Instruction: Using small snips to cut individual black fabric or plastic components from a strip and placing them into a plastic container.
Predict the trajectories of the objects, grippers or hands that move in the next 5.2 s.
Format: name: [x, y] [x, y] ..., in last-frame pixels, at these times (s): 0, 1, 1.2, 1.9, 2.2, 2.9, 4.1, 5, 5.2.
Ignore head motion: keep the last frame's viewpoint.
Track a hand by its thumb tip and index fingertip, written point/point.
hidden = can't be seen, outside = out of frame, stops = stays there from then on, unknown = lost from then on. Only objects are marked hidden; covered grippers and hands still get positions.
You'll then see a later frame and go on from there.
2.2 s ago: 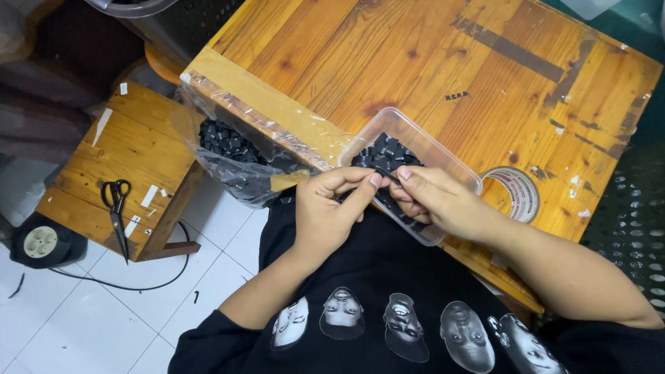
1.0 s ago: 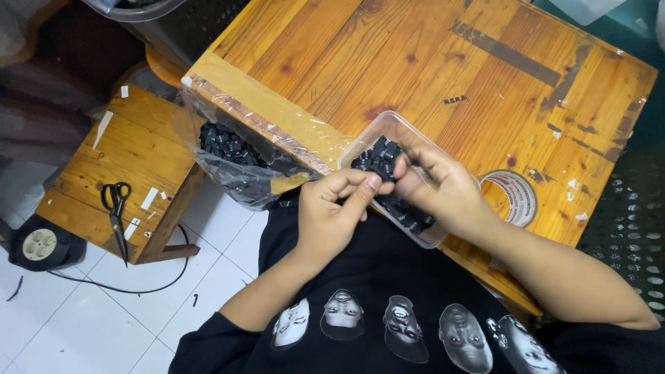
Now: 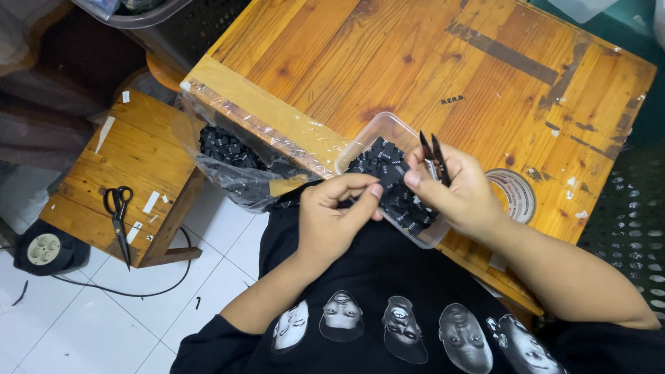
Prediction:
small black thread snips: [435, 162] [392, 182] [392, 183] [391, 184] [391, 184] [392, 182] [509, 120] [539, 85] [509, 108]
black fabric label strip: [391, 179] [379, 176] [379, 176] [378, 177] [379, 178] [380, 179] [385, 178] [352, 160] [370, 185]
clear plastic container of black labels: [403, 179] [403, 179] [403, 179] [403, 179] [403, 179] [403, 179] [403, 179] [399, 167] [414, 187]
roll of brown packing tape: [503, 198] [503, 198] [503, 198] [503, 198] [503, 198] [503, 198] [503, 198] [500, 124] [496, 151]
left hand: [377, 190]/[381, 181] [374, 181]/[379, 175] [373, 181]/[379, 173] [376, 181]/[380, 175] [377, 184]/[382, 178] [375, 184]/[379, 176] [379, 180]/[386, 177] [349, 159]/[352, 160] [366, 184]/[373, 185]
right hand: [403, 176]/[404, 167] [400, 169]/[402, 210] [398, 169]/[403, 210] [396, 168]/[407, 209] [395, 169]/[407, 208] [396, 168]/[406, 208] [488, 138]/[526, 146] [528, 101]/[540, 88] [506, 125]/[513, 118]

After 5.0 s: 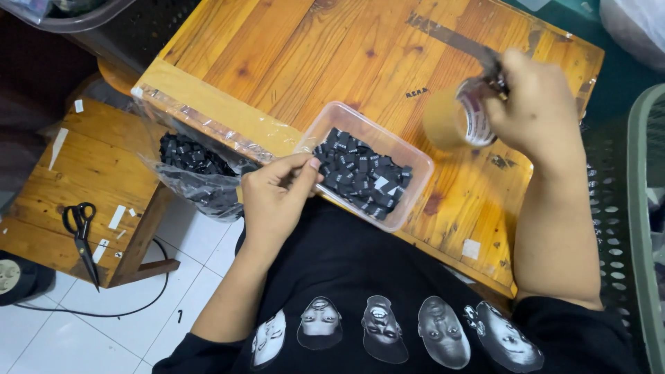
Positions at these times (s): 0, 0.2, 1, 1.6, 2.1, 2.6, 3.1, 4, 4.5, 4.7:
small black thread snips: [496, 75] [469, 99] [471, 111] [404, 163] [443, 129] [426, 136] [416, 184] [367, 187] [361, 185] [361, 185]
black fabric label strip: [316, 162] [337, 186] [350, 221] [359, 191] [373, 177] [371, 184] [337, 173] [344, 176] stops
clear plastic container of black labels: [365, 166] [381, 185] [379, 177] stops
roll of brown packing tape: [460, 116] [460, 143] [469, 177] stops
left hand: [313, 161]/[317, 162] [333, 185]/[340, 185] [349, 226]/[357, 223] [354, 194]/[361, 190] [358, 200]/[364, 194] [363, 204]/[365, 191] [335, 181]/[335, 173] [339, 183]/[343, 174] stops
right hand: [486, 92]/[496, 78] [468, 116]/[474, 109] [455, 156]/[478, 130] [353, 204]/[398, 184] [387, 150]/[429, 149] [380, 165]/[419, 157] [410, 154]/[397, 183] [370, 168]/[379, 212] [364, 169]/[375, 211] [362, 170]/[374, 211]

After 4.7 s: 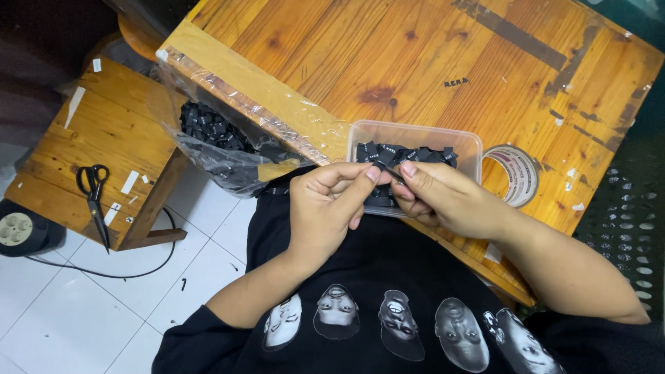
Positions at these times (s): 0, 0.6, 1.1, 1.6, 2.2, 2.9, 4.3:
small black thread snips: [398, 177] [396, 175] [395, 176] [395, 176] [393, 176] [394, 176] [447, 152]
black fabric label strip: [380, 166] [380, 166] [379, 165] [380, 167] [378, 167] [380, 167] [394, 175]
left hand: [375, 169]/[381, 161] [374, 170]/[379, 162] [374, 169]/[378, 163] [376, 171]/[379, 165] [377, 172]/[381, 166] [374, 175]/[380, 167] [391, 187]/[399, 179]
right hand: [402, 161]/[409, 205] [402, 158]/[410, 203] [401, 159]/[411, 204] [401, 159]/[409, 202] [398, 160]/[412, 204] [398, 161]/[412, 204] [402, 165]/[400, 156]

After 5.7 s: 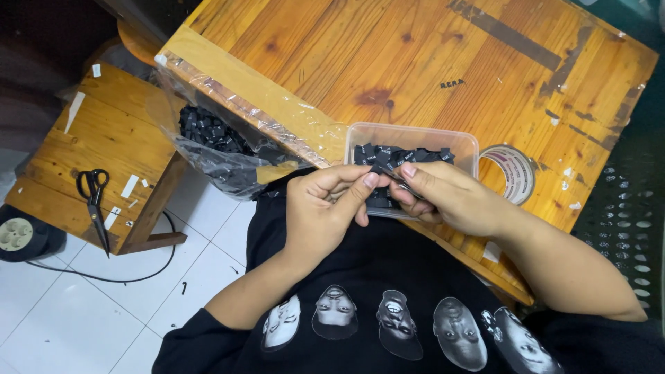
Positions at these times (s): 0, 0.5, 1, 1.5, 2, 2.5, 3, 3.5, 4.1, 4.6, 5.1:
small black thread snips: [400, 181] [394, 179] [394, 179] [392, 178] [397, 179] [393, 179] [433, 156] [453, 143] [403, 182] stops
black fabric label strip: [378, 171] [378, 172] [379, 173] [378, 172] [380, 171] [379, 173] [377, 173] [399, 172] [365, 158] [377, 172] [381, 174]
left hand: [376, 172]/[381, 169] [376, 175]/[382, 165] [377, 179]/[383, 170] [377, 176]/[383, 170] [374, 175]/[382, 168] [377, 179]/[382, 171] [373, 175]/[382, 172] [386, 190]/[396, 183] [358, 168]/[368, 164] [376, 174]/[384, 175] [378, 177]/[386, 177]
right hand: [402, 162]/[404, 209] [397, 160]/[411, 209] [395, 161]/[409, 208] [394, 162]/[413, 209] [399, 159]/[415, 203] [392, 163]/[413, 208] [388, 186]/[395, 164] [411, 161]/[409, 155] [407, 166]/[388, 205] [406, 165]/[403, 213] [402, 163]/[405, 214]

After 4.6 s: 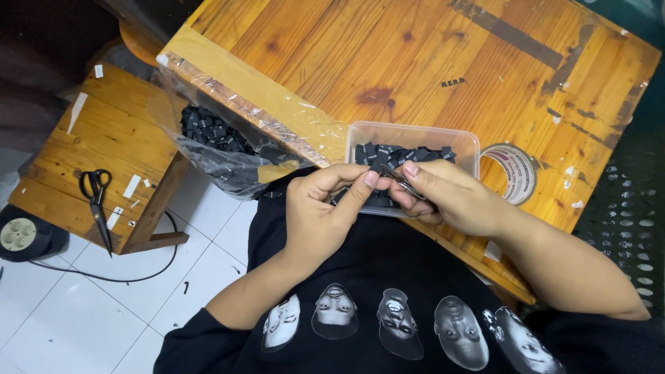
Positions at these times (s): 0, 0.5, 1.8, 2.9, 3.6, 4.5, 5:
small black thread snips: [402, 182] [398, 181] [395, 179] [429, 162] [448, 148] [398, 179] [395, 179]
black fabric label strip: [377, 170] [381, 172] [381, 173] [385, 181] [397, 172] [375, 169] [378, 173]
left hand: [376, 172]/[384, 173] [378, 175]/[387, 176] [380, 178]/[388, 182] [380, 182]/[392, 190] [383, 183]/[387, 177] [371, 170]/[378, 169] [374, 174]/[384, 176]
right hand: [406, 163]/[404, 212] [402, 162]/[405, 212] [397, 160]/[413, 210] [385, 187]/[388, 172] [410, 164]/[406, 159] [399, 163]/[397, 205] [399, 160]/[409, 205]

